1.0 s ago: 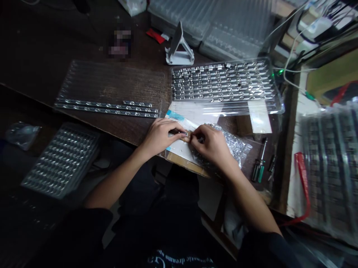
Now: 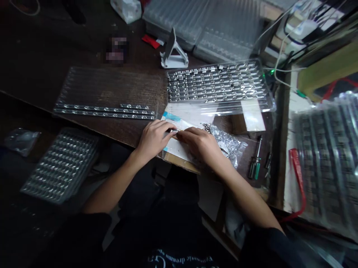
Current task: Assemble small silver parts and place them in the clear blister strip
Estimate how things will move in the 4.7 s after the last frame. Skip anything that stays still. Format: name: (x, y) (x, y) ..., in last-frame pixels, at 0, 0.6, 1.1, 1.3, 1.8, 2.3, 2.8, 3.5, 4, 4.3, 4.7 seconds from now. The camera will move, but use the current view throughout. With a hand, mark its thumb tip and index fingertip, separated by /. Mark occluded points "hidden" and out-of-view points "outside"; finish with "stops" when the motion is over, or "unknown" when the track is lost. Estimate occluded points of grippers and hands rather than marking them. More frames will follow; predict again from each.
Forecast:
small silver metal part: (173, 131) (188, 133) (186, 133) (186, 134) (187, 133) (188, 133) (188, 134) (140, 101) hidden hidden hidden
left hand: (177, 132)/(177, 130) (188, 134)/(187, 132) (186, 134)/(186, 132) (186, 134)/(186, 133) (186, 135)/(186, 133) (188, 133)/(186, 131) (188, 136)/(186, 135) (141, 105)/(141, 102) (147, 104)/(146, 106) (163, 101)/(164, 102) (211, 100)/(211, 99)
right hand: (185, 139)/(180, 136) (203, 153)/(205, 151) (207, 147)/(203, 152) (195, 147)/(192, 144) (201, 142)/(196, 143) (212, 130)/(206, 129) (209, 130)/(206, 129) (184, 138)/(178, 137) (195, 138)/(193, 136) (200, 140)/(198, 143) (206, 141)/(197, 139)

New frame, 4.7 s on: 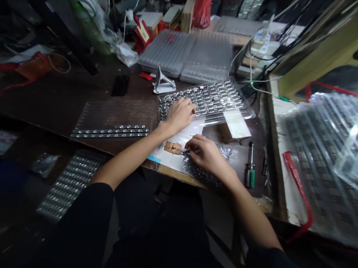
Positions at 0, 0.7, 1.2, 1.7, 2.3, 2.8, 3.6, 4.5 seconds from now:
small silver metal part: hidden (171, 147) (173, 147) (165, 145) (178, 146) (178, 147) (157, 142) (140, 124)
left hand: (196, 114)/(195, 114) (172, 147)/(172, 145) (172, 147)/(172, 146) (166, 146)/(167, 143) (179, 146)/(178, 146) (179, 148)/(177, 148) (158, 144)/(156, 135) (140, 123)/(141, 124)
right hand: (193, 150)/(185, 149) (187, 144)/(180, 143) (181, 145)/(176, 145) (174, 150)/(171, 148) (191, 152)/(191, 152) (191, 146)/(189, 147) (174, 149)/(172, 150) (189, 148)/(188, 148)

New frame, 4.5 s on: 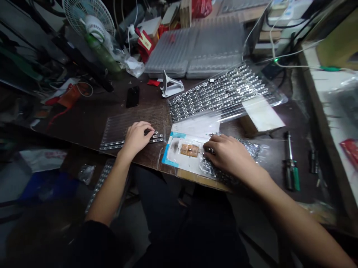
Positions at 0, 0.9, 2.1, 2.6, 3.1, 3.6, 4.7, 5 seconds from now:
small silver metal part: hidden hidden (189, 151) (181, 151) (187, 147) (194, 150) (161, 142) (161, 129)
left hand: (153, 131)/(154, 132) (214, 109)/(215, 108) (189, 153)/(190, 150) (181, 152)/(182, 149) (188, 149)/(187, 148) (195, 152)/(193, 151) (160, 143)/(161, 138) (159, 129)/(160, 128)
right hand: (206, 150)/(205, 149) (210, 154)/(206, 155) (199, 145)/(195, 146) (190, 151)/(186, 153) (201, 154)/(201, 152) (208, 152)/(207, 153) (191, 155)/(183, 154) (195, 147)/(191, 146)

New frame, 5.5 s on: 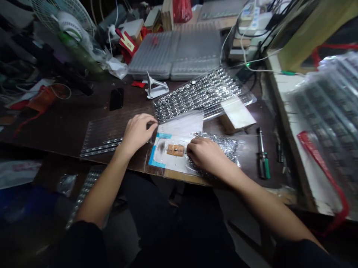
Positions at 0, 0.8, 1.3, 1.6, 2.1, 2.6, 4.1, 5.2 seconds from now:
small silver metal part: hidden (178, 131) (174, 150) (174, 151) (172, 150) (176, 146) (171, 150) (161, 142)
left hand: (156, 123)/(158, 124) (178, 133)/(181, 130) (174, 151)/(175, 148) (174, 152)/(176, 149) (171, 152)/(171, 150) (178, 152)/(177, 139) (170, 150)/(171, 147) (162, 143)/(162, 141)
right hand: (192, 150)/(191, 153) (192, 143)/(184, 143) (186, 146)/(181, 147) (183, 148)/(180, 149) (179, 145)/(174, 147) (184, 143)/(178, 144) (184, 143)/(180, 139) (188, 146)/(186, 146)

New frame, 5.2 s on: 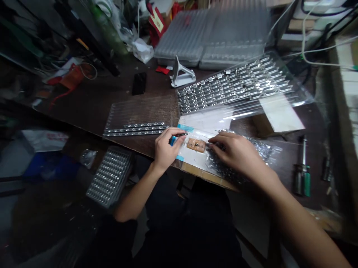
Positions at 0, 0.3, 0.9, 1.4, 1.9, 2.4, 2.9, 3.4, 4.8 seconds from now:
small silver metal part: (183, 135) (178, 138) (168, 120) (163, 123) hidden hidden hidden hidden hidden
small silver metal part: hidden hidden hidden hidden hidden hidden (198, 127) (194, 144) (195, 145)
left hand: (185, 136)/(185, 134) (179, 140)/(178, 130) (166, 118)/(164, 119) (162, 120)/(162, 121) (164, 120)/(166, 119) (251, 98)/(250, 97) (197, 123)/(204, 124) (192, 143)/(192, 142) (195, 146)/(194, 145)
right hand: (211, 144)/(208, 143) (211, 144)/(207, 143) (211, 144)/(206, 143) (216, 148)/(214, 146) (223, 148)/(219, 151) (219, 148)/(216, 149) (215, 144)/(210, 145) (207, 144)/(200, 144) (211, 149)/(209, 148)

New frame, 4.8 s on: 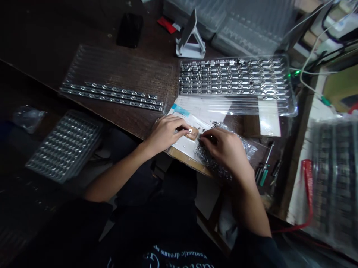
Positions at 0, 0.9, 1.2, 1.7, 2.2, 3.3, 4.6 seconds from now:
small silver metal part: (189, 130) (182, 126) (181, 125) (197, 128) (196, 131) (160, 88) hidden
left hand: (189, 131)/(189, 130) (184, 128)/(184, 126) (184, 126)/(183, 124) (195, 129)/(194, 127) (195, 131)/(194, 131) (156, 88)/(159, 86) (227, 85)/(225, 87)
right hand: (204, 137)/(201, 136) (192, 132)/(186, 132) (191, 133)/(184, 132) (202, 135)/(201, 135) (209, 135)/(204, 132) (190, 134)/(183, 130) (190, 132)/(186, 133)

